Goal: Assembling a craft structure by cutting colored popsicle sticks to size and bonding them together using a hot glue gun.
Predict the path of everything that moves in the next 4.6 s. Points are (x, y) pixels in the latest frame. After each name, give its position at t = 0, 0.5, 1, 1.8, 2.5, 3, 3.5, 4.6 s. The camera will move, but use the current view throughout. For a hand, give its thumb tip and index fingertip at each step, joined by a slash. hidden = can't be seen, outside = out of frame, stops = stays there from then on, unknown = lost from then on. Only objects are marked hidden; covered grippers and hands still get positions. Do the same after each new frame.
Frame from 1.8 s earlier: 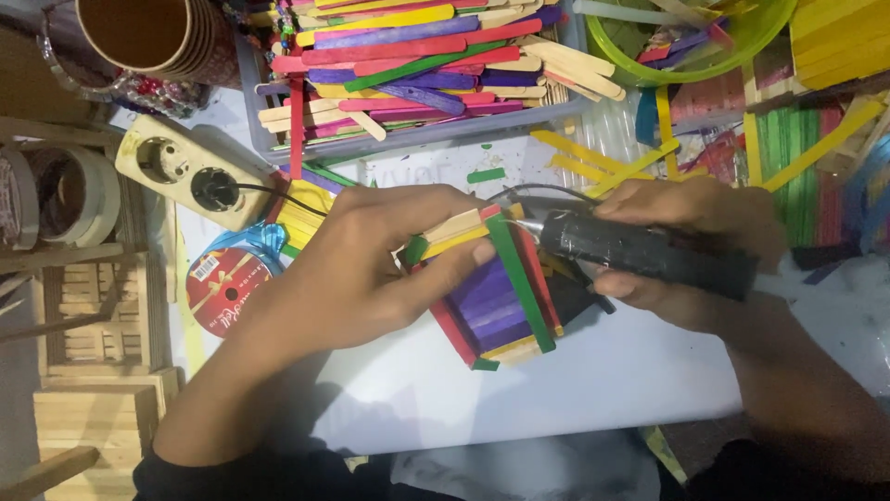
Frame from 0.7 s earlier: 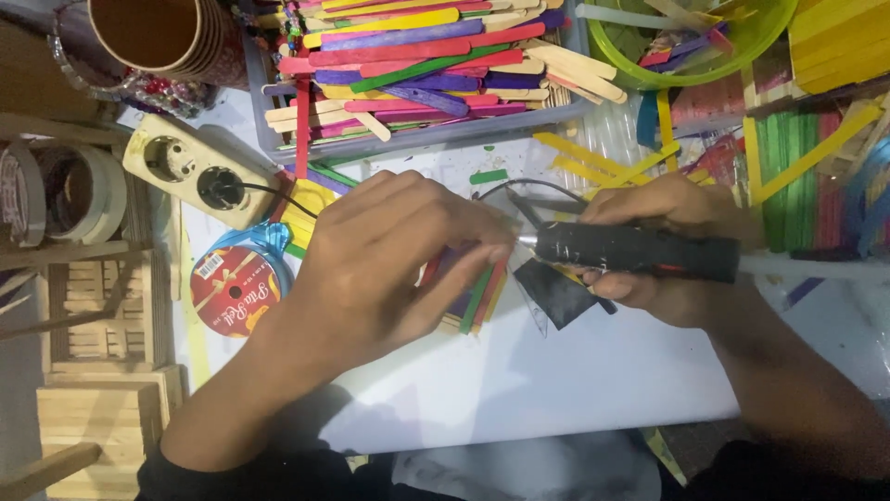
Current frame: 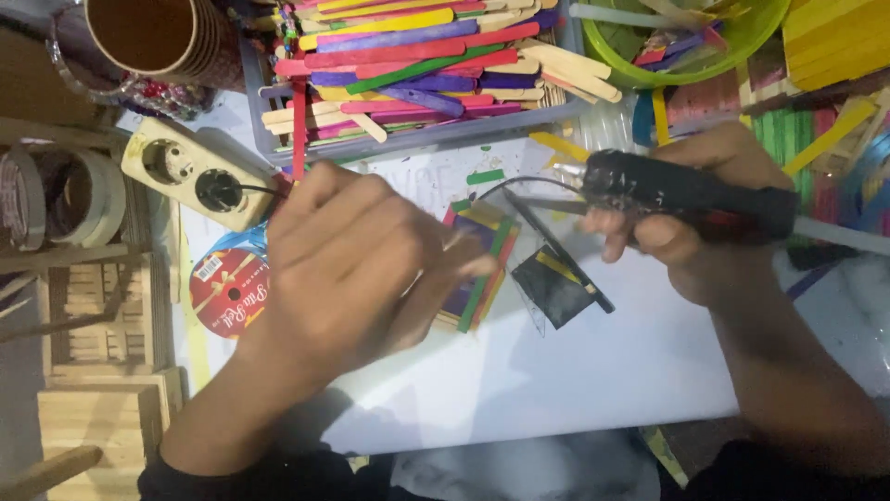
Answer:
black hot glue gun: (687, 195) (661, 230) (610, 268) (587, 273) (574, 261) (589, 268) (505, 115) (573, 180)
left hand: (469, 219)/(452, 256) (532, 270)/(531, 213) (547, 331)/(533, 194) (535, 286)/(530, 236) (527, 251)/(518, 223) (524, 257)/(525, 229) (408, 168)/(404, 112) (579, 410)/(543, 402)
right hand: (635, 229)/(602, 212) (628, 264)/(579, 247) (581, 301)/(579, 227) (557, 294)/(564, 238) (544, 287)/(542, 225) (558, 296)/(559, 218) (611, 185)/(619, 152) (556, 203)/(563, 168)

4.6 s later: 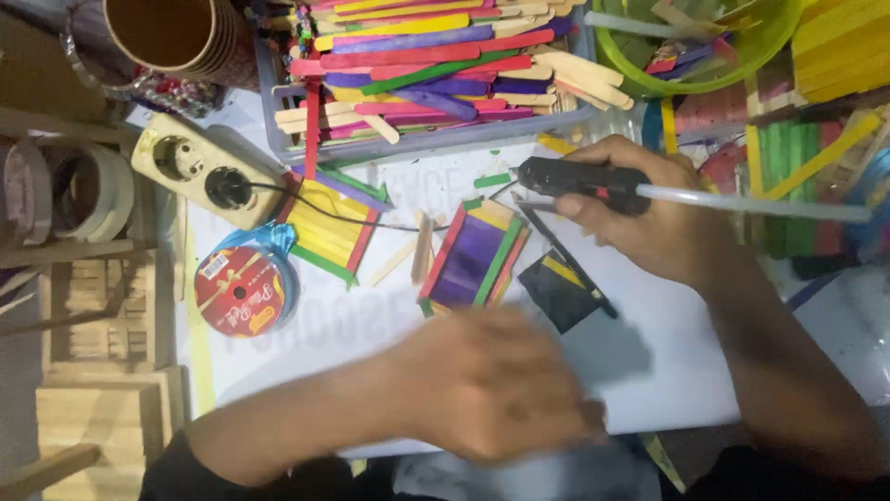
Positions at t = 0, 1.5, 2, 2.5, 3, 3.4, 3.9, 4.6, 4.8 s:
black hot glue gun: (584, 184) (618, 149) (634, 151) (662, 179) (508, 226) (486, 229) (492, 223) (528, 246) (546, 255)
left hand: (592, 412)/(555, 403) (576, 467)/(555, 443) (581, 460)/(545, 437) (577, 369)/(573, 364) (470, 229)/(485, 196) (474, 256)/(473, 227) (479, 247)/(479, 228) (509, 266)/(501, 227) (524, 275)/(543, 217)
right hand: (567, 206)/(574, 171) (608, 152)/(606, 155) (647, 149)/(612, 157) (673, 189)/(640, 182) (568, 300)/(555, 226) (619, 290)/(627, 299) (614, 290)/(646, 321) (617, 321)/(600, 225) (603, 287)/(607, 243)

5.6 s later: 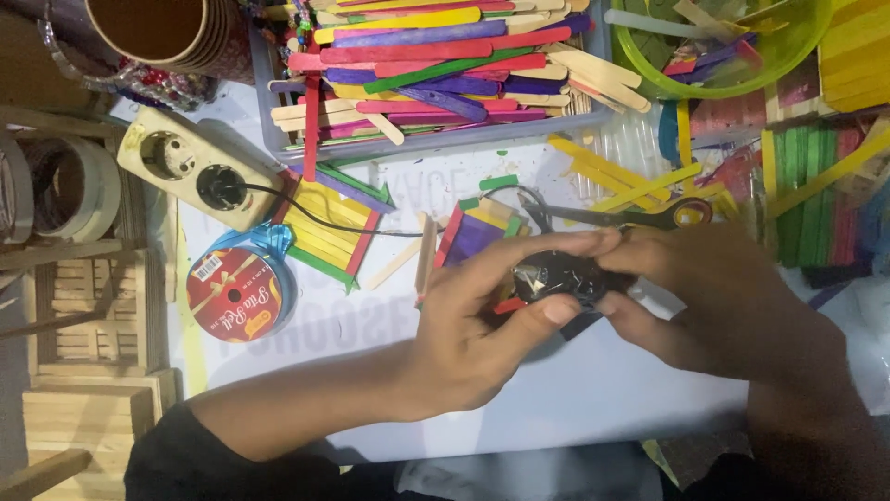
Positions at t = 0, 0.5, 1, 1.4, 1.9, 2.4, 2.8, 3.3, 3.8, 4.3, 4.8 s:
black hot glue gun: (559, 281) (573, 293) (668, 173) (659, 189) (647, 184) stops
purple-based popsicle stick structure: (470, 239) (470, 239) (470, 239) (487, 260) (471, 247) (459, 248) (461, 247) (451, 267) stops
short yellow stick piece: (568, 277) (568, 277) (568, 277) (568, 277) (559, 274) (568, 288) (570, 297) (546, 314) (562, 308) (548, 289) (545, 308)
short yellow stick piece: hidden hidden hidden hidden hidden hidden hidden (627, 302) (584, 294) hidden hidden
left hand: (571, 305)/(589, 238) (569, 329)/(579, 219) (511, 274)/(515, 248) (526, 351)/(557, 335) (487, 299)/(516, 282) (485, 291)/(495, 289) (509, 312)/(500, 298) (571, 329)/(563, 319) (573, 316)/(553, 297) (567, 308)/(547, 281) (554, 319)/(540, 301)
right hand: (603, 305)/(589, 263) (629, 310)/(614, 271) (718, 171)/(712, 144) (691, 174)/(692, 145) (585, 285)/(581, 279) (601, 280)/(598, 282) (591, 294)/(594, 293) (633, 317)/(586, 299) (598, 293)/(651, 275) (573, 297)/(591, 281) (570, 326)/(563, 307)

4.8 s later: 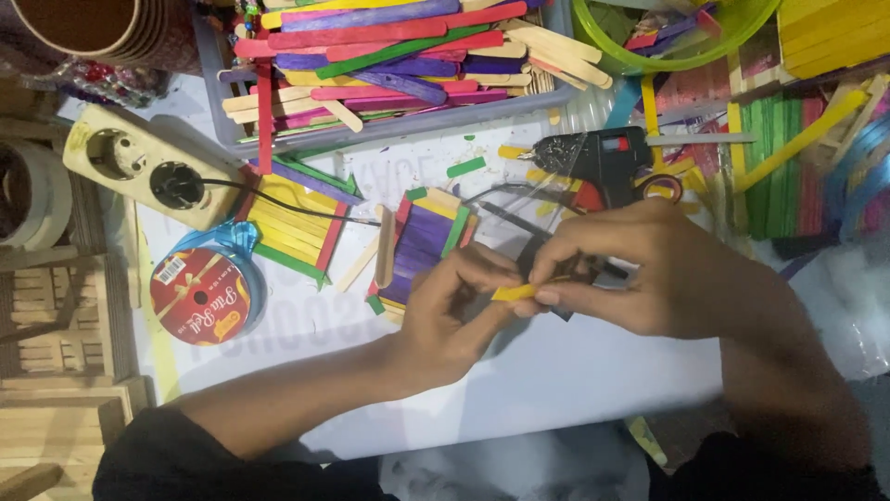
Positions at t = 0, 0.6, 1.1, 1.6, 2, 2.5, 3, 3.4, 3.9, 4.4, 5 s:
black hot glue gun: (598, 161) (598, 161) (596, 161) (569, 148) (585, 152) (585, 152) (588, 150) (564, 176) (528, 203) (534, 188) (534, 188)
short yellow stick piece: (515, 292) (557, 337) hidden hidden hidden hidden hidden hidden hidden hidden hidden
black square sheet: (549, 278) (549, 278) (556, 265) (554, 273) (554, 279) (545, 295) (553, 292) (550, 300) stops
left hand: (522, 303)/(508, 285) (554, 392)/(529, 374) (558, 357)/(580, 335) (556, 375)/(580, 310) (560, 371)/(573, 319) (560, 358)/(566, 324) (558, 352)/(571, 322) (556, 351)/(565, 324) (561, 343)/(560, 329) (558, 343)/(565, 315) (557, 343)/(564, 313)
right hand: (539, 309)/(531, 290) (585, 339)/(581, 336) (588, 196)/(598, 135) (564, 158)/(558, 125) (617, 145)/(599, 141) (654, 168)/(635, 168) (586, 209)/(623, 127) (558, 223)/(569, 154) (552, 251)/(562, 187) (714, 154)/(716, 127) (586, 234)/(629, 223)

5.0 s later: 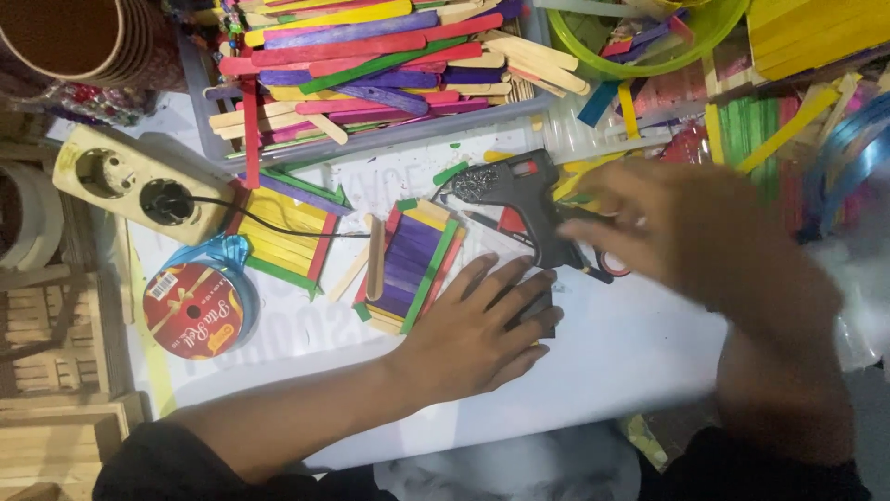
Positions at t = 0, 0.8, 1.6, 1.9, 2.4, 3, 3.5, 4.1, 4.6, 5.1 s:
black hot glue gun: (517, 195) (501, 199) (440, 241) (491, 267) (520, 294) (524, 307) (525, 314) (534, 308) (541, 304) (539, 299)
black square sheet: (535, 309) (499, 318) stops
left hand: (547, 345)/(552, 315) (491, 267)/(492, 242) (452, 256)/(491, 272) (506, 291)/(518, 305) (535, 335)/(532, 325) (538, 337)/(527, 330) (539, 343)/(531, 325) (540, 335)/(519, 332) (550, 327)/(530, 336) (544, 329)/(528, 332)
right hand: (571, 237)/(613, 225) (511, 271)/(526, 201) (546, 274)/(562, 268) (557, 303)/(549, 229) (493, 290)/(528, 283) (502, 270)/(487, 267) (503, 267)/(487, 273) (524, 263)/(515, 254) (544, 264)/(539, 264) (545, 256)/(543, 268)

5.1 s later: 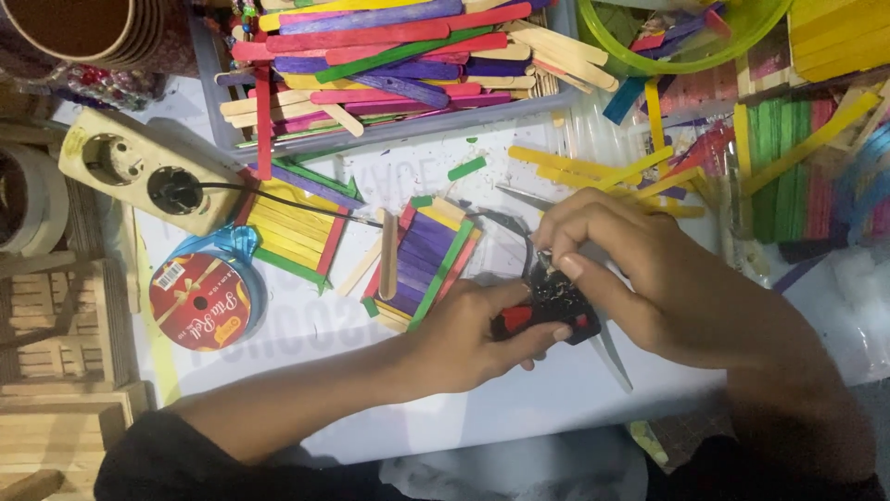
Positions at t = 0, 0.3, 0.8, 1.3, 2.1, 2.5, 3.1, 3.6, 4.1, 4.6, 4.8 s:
black hot glue gun: (556, 303) (556, 301) (550, 306) (548, 301) (563, 314) (559, 320) (542, 318) (532, 309) (528, 312) (527, 318) (522, 328)
left hand: (561, 336)/(542, 337) (559, 331)/(540, 333) (559, 328)/(541, 337) (559, 324)/(552, 322) (558, 446)/(549, 267) (563, 455)/(546, 266) (539, 445)/(530, 253) (534, 436)/(522, 249) (537, 433)/(515, 255) (527, 442)/(514, 260) (517, 455)/(516, 269)
right hand: (566, 260)/(562, 272) (558, 260)/(555, 225) (544, 266)/(549, 258) (540, 278)/(550, 253) (611, 288)/(608, 254) (609, 270)/(612, 268) (605, 242)/(589, 236) (582, 254)/(563, 226) (582, 262)/(561, 245) (586, 254)/(577, 249) (584, 257)/(561, 256)

